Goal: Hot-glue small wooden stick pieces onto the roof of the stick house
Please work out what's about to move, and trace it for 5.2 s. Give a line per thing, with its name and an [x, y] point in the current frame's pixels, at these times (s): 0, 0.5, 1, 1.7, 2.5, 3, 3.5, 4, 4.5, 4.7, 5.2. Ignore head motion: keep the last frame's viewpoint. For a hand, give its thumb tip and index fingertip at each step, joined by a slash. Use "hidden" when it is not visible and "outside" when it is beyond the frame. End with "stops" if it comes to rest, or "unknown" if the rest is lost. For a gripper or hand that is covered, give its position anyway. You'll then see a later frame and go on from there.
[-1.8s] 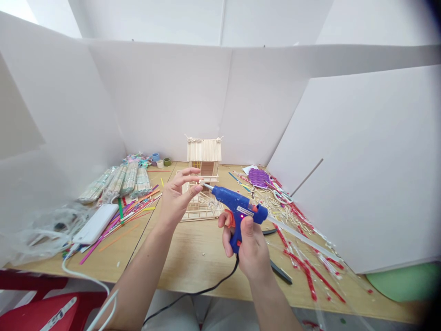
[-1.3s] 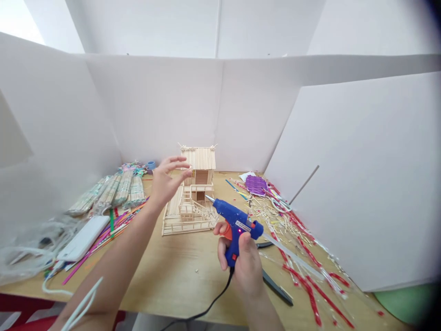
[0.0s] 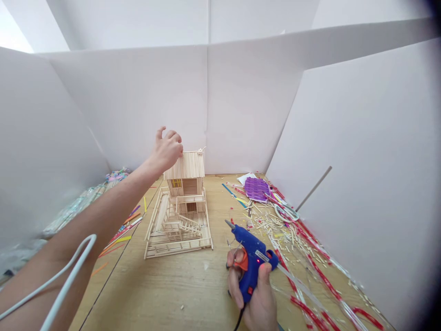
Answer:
blue hot glue gun: [255, 252] [254, 251] [255, 251] [256, 250] [256, 252] [255, 251] [246, 252] [227, 246] [228, 250] [226, 250] [230, 251]
small wooden stick piece: hidden hidden hidden hidden hidden hidden [163, 211] [153, 259] [150, 266] stops
left hand: [181, 152]/[181, 157] [182, 152]/[181, 157] [179, 140]/[177, 145] [182, 152]/[182, 155] [181, 150]/[180, 154] [176, 145]/[178, 146] [105, 201]/[137, 209] outside/[130, 291] outside/[115, 305] outside/[115, 303] unknown
right hand: [268, 263]/[234, 261] [268, 263]/[235, 261] [267, 263]/[235, 260] [269, 265]/[236, 261] [268, 264]/[236, 261] [269, 263]/[235, 259] [224, 264]/[218, 254] [165, 256]/[189, 240] [161, 256]/[186, 243] stops

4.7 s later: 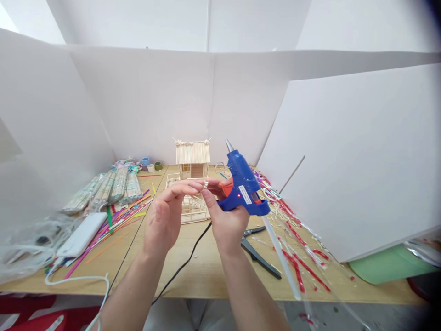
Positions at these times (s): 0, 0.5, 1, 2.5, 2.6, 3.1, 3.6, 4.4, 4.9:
blue hot glue gun: [243, 181] [245, 181] [243, 182] [213, 139] [205, 136] [198, 133] stops
left hand: [157, 200]/[197, 194] [157, 202]/[198, 195] [156, 203]/[199, 194] [179, 205]/[183, 203] [176, 210]/[180, 207] [167, 215]/[172, 212] [170, 213]/[174, 209] [188, 145]/[195, 145] [188, 145]/[195, 144]
right hand: [205, 188]/[219, 183] [205, 188]/[219, 183] [205, 189]/[219, 183] [200, 149]/[205, 145] [197, 146]/[201, 142] [195, 142]/[195, 136] stops

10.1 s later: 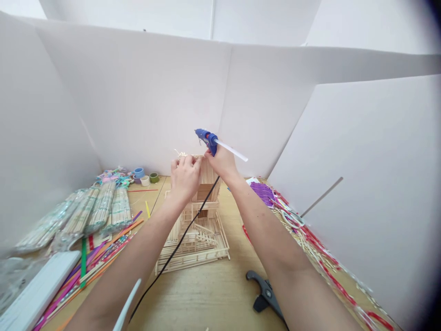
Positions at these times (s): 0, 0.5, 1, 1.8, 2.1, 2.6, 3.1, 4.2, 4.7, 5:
blue hot glue gun: [209, 141] [211, 140] [221, 140] [132, 294] [96, 320] [111, 307] [113, 305] [113, 304] [113, 306] [117, 307]
left hand: [197, 168]/[203, 159] [196, 167]/[200, 158] [174, 185]/[177, 177] outside outside outside outside outside outside outside
right hand: [209, 153]/[205, 144] [209, 153]/[207, 146] [212, 155]/[215, 153] [204, 289]/[195, 257] [207, 185]/[211, 166] [204, 174]/[206, 159] [203, 173]/[203, 158] [204, 162]/[203, 154] [203, 157]/[198, 158] [203, 163]/[201, 162]

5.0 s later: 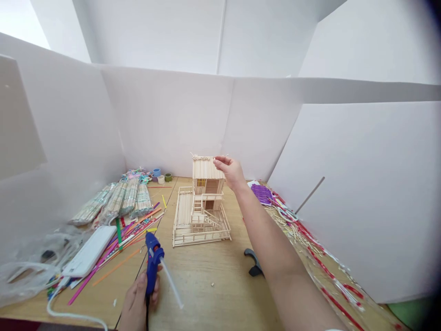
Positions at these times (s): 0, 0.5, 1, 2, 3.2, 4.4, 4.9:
blue hot glue gun: [154, 252] [168, 233] [184, 229] [187, 227] [147, 236] [140, 253] [139, 253]
small wooden stick piece: [214, 159] [226, 201] [221, 211] [222, 210] [222, 163] [212, 156] [212, 157]
left hand: [151, 271]/[158, 277] [162, 258]/[177, 253] [173, 243]/[198, 247] [179, 240]/[197, 249] [145, 247]/[155, 254] [137, 263]/[142, 279] [137, 263]/[142, 279]
right hand: [213, 160]/[211, 160] [228, 204]/[225, 196] [224, 213]/[221, 205] [225, 212]/[222, 203] [221, 166]/[219, 163] [212, 158]/[209, 159] [214, 158]/[211, 158]

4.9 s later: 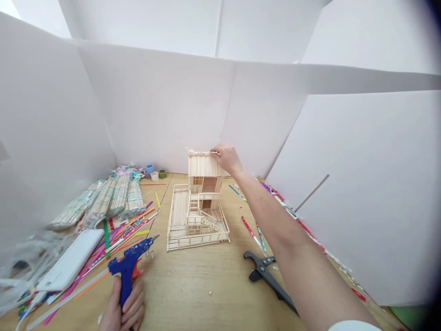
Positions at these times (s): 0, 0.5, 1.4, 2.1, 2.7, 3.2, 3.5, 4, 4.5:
left hand: [125, 275]/[131, 292] [125, 275]/[130, 293] [128, 275]/[128, 298] [127, 276]/[138, 281] [127, 273]/[133, 291] [126, 274]/[134, 287] [127, 275]/[138, 280] [127, 276]/[134, 287] [126, 276]/[130, 299]

